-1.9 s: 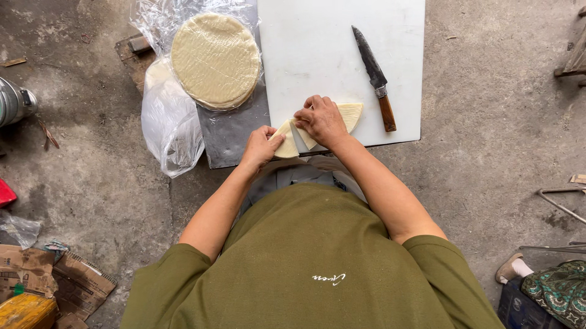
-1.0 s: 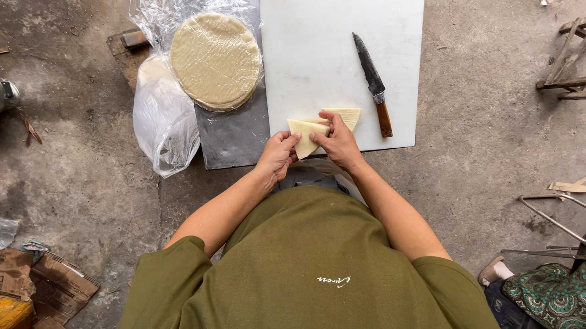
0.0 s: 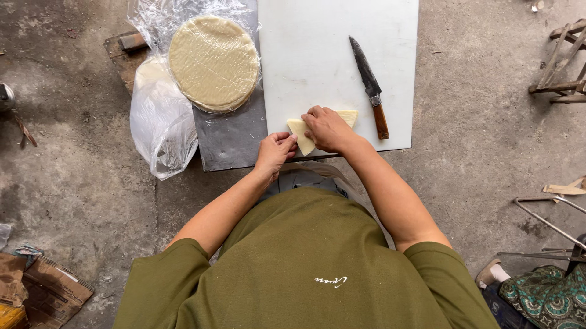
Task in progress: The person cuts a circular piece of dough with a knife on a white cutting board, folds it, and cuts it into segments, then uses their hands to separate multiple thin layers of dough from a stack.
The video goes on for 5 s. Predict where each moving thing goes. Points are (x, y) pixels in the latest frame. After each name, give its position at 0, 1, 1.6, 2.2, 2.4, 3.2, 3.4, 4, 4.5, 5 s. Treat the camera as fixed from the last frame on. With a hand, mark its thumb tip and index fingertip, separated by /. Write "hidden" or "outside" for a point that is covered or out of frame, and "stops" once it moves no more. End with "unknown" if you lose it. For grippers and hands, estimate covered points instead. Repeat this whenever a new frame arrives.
stack of dough wedges: (303, 134) (308, 135) (303, 133) (302, 130) (302, 128) (306, 125) (315, 123) (343, 129) (349, 128) (353, 130)
left hand: (294, 136)/(291, 136) (301, 151)/(305, 153) (304, 144)/(305, 144) (302, 138)/(301, 139) (302, 136)/(299, 139) (300, 130)/(290, 119) (309, 126)/(301, 117) (331, 120)/(337, 120) (344, 120)/(344, 117) (351, 117)/(350, 116)
right hand: (307, 133)/(304, 116) (310, 137)/(307, 122) (307, 138)/(307, 121) (305, 136)/(306, 119) (305, 134)/(307, 120) (311, 120)/(303, 123) (318, 122)/(311, 123) (348, 126)/(334, 116) (353, 125)/(340, 115) (357, 128)/(344, 116)

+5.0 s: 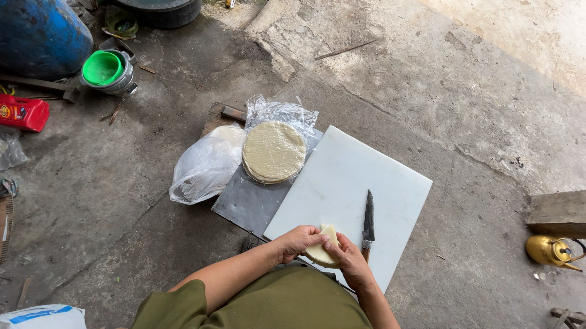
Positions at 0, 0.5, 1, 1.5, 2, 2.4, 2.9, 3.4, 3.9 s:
stack of dough wedges: (323, 248) (322, 244) (330, 238) (330, 245) (329, 248) (329, 248) (330, 249) (330, 253) (323, 251)
left hand: (327, 235)/(327, 239) (328, 232)/(327, 234) (330, 225)/(326, 223) (327, 239)/(324, 232) (328, 239)/(324, 230) (329, 240)/(324, 231) (330, 242)/(325, 232) (329, 244)/(325, 235) (320, 243)/(317, 236)
right hand: (326, 243)/(323, 233) (326, 243)/(326, 233) (336, 241)/(338, 234) (336, 251)/(338, 245) (335, 250)/(338, 244) (335, 251)/(339, 244) (336, 252)/(341, 246) (335, 254)/(340, 248) (331, 256)/(337, 251)

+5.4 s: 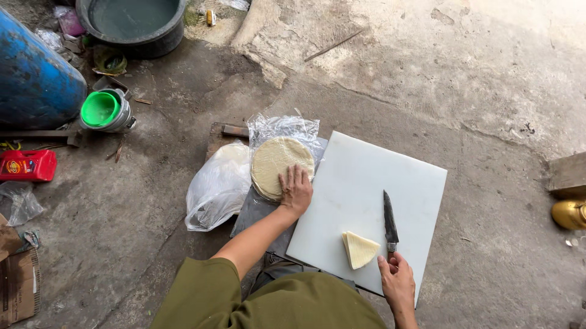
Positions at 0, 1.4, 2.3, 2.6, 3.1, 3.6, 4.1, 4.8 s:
round stack of dough sheets: (282, 166) (293, 169) (290, 223) (297, 238) (291, 195) (289, 211) (296, 242) (375, 253)
clear plastic bag: (282, 162) (293, 165) (287, 212) (300, 225) (292, 197) (287, 209) (311, 231) (379, 249)
left hand: (308, 183)/(302, 170) (303, 143)/(302, 139) (283, 178)/(309, 173) (314, 192)/(328, 192) (282, 184)/(289, 189) (296, 200)/(298, 201) (309, 184)/(310, 190) (348, 222)/(349, 225)
right hand: (381, 258)/(397, 255) (391, 282)/(412, 280) (319, 220)/(351, 192) (349, 201)/(347, 196) (327, 197)/(329, 200) (315, 211)/(318, 217) (356, 211)/(359, 219) (337, 246)/(346, 241)

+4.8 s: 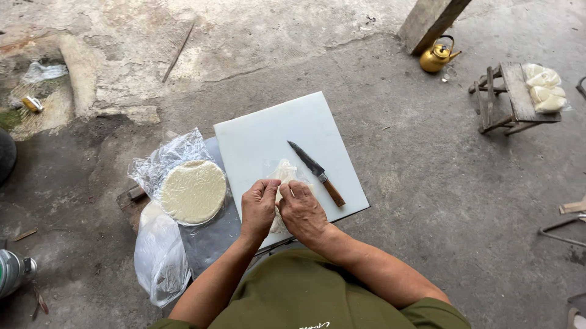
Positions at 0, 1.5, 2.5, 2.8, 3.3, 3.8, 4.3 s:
round stack of dough sheets: (284, 183) (284, 201) (230, 184) (247, 177) (263, 181) (230, 176) (243, 196)
clear plastic bag: (284, 177) (288, 208) (238, 177) (244, 175) (255, 173) (239, 168) (246, 191)
left hand: (275, 182)/(280, 184) (240, 172)/(247, 171) (222, 173)/(223, 171) (222, 175)/(222, 172) (234, 172)/(233, 167) (270, 175)/(273, 168) (285, 197)/(278, 185)
right hand: (284, 208)/(288, 198) (299, 178)/(278, 168) (244, 180)/(230, 180) (248, 172)/(242, 179) (264, 178)/(265, 171) (246, 195)/(225, 187) (230, 225)/(197, 200)

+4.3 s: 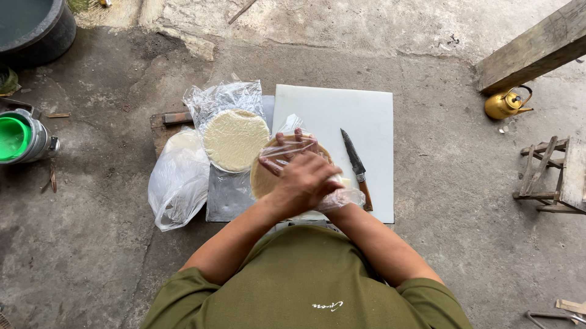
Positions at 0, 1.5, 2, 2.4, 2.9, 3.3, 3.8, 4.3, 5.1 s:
round stack of dough sheets: (287, 167) (291, 172) (247, 136) (235, 135) stops
clear plastic bag: (304, 164) (245, 191) (244, 211) (235, 187) (232, 171) (213, 167) (219, 172) (237, 173) (229, 169)
left hand: (338, 186)/(336, 171) (191, 175)/(205, 176) (173, 185)/(183, 193) (211, 128)/(211, 136) (213, 109)/(201, 109) (267, 184)/(255, 168) (259, 177)/(257, 174) (308, 187)/(307, 180) (332, 188)/(324, 185)
right hand: (275, 190)/(257, 155) (313, 167)/(314, 165) (273, 133)/(276, 134) (332, 173)/(343, 165) (322, 180)/(341, 162) (327, 191)/(323, 169) (330, 195)/(324, 182) (327, 190)/(322, 173) (331, 192)/(325, 178)

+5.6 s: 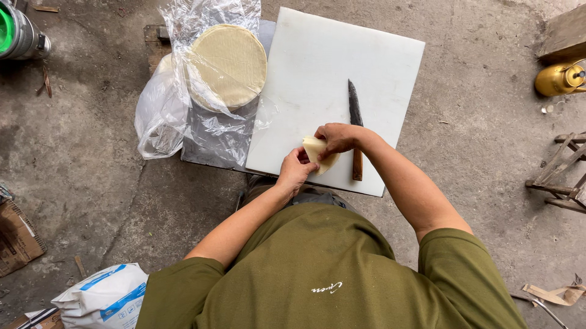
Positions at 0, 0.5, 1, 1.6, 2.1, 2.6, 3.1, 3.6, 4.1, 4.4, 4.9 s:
stack of dough wedges: (319, 154) (321, 152) (323, 148) (303, 139) (266, 151) (232, 161) (249, 148) (241, 157) (224, 154) (242, 134) (254, 141)
clear plastic bag: (223, 108) (223, 108) (223, 108) (223, 108) (223, 108) (223, 108) (217, 102) (221, 97) (252, 103) (278, 101) (287, 101)
left hand: (319, 165)/(311, 150) (319, 168)/(307, 146) (320, 164)/(306, 144) (302, 148)/(295, 121) (280, 152)/(293, 129) (277, 154)/(279, 136) (245, 147)/(231, 123) (220, 121)/(218, 118) (246, 150)/(256, 132) (269, 157)/(285, 142) (297, 172)/(320, 165)
right hand: (321, 161)/(319, 141) (323, 163)/(319, 139) (323, 159)/(319, 139) (309, 148)/(326, 115) (288, 161)/(321, 121) (341, 149)/(280, 132) (294, 150)/(297, 139) (282, 155)/(283, 143) (261, 139)/(259, 134) (280, 134)/(279, 117) (284, 129)/(293, 107)

